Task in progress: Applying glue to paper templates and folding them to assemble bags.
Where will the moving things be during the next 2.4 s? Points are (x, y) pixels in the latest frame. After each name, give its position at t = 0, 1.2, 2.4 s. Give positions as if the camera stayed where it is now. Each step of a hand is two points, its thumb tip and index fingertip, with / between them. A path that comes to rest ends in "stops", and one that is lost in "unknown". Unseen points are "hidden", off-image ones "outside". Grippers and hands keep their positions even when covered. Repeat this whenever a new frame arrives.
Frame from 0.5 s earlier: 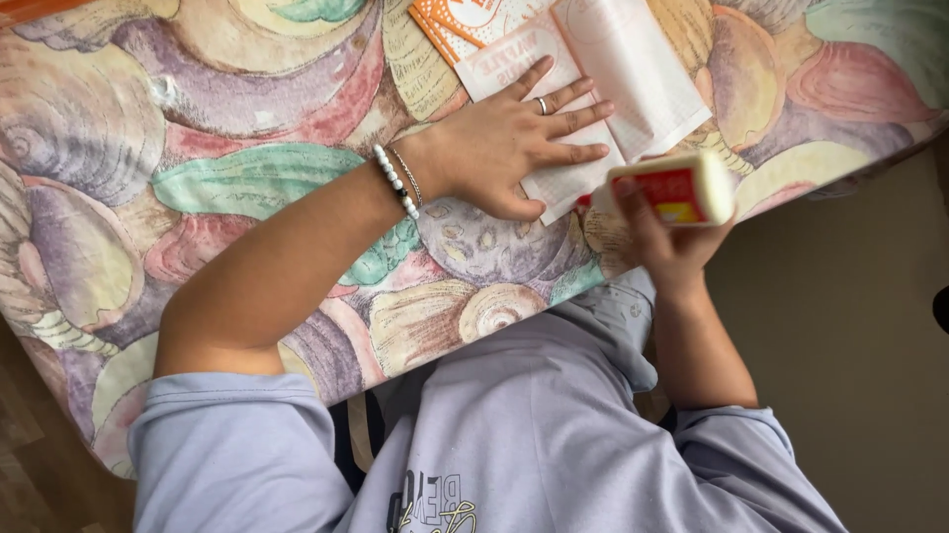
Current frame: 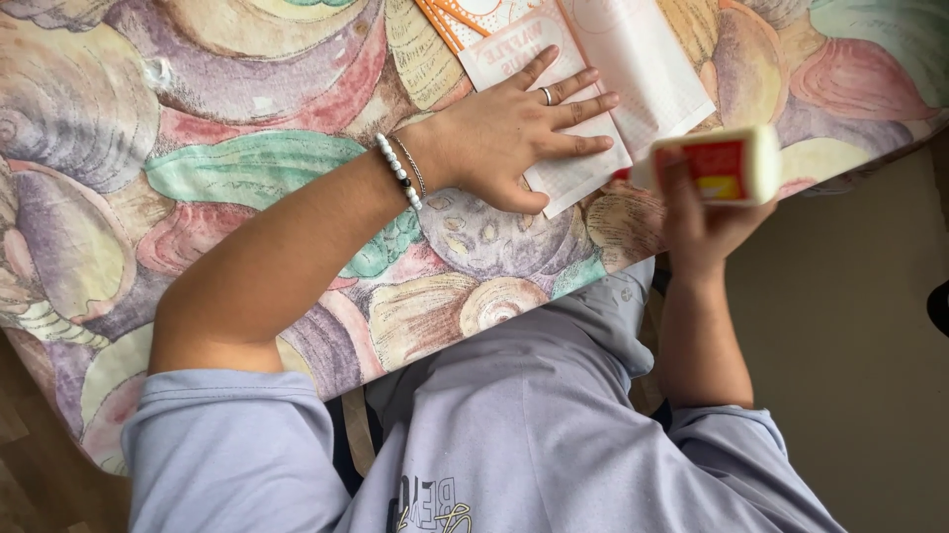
white glue bottle with red label: (709, 167) (730, 163) (845, 171)
white paper bag template: (596, 86) (596, 86) (565, 112)
left hand: (541, 203)/(611, 145) (539, 202)/(610, 144) (543, 162)/(595, 117)
right hand: (663, 154)/(698, 161) (688, 142)/(701, 152) (844, 149)/(815, 166)

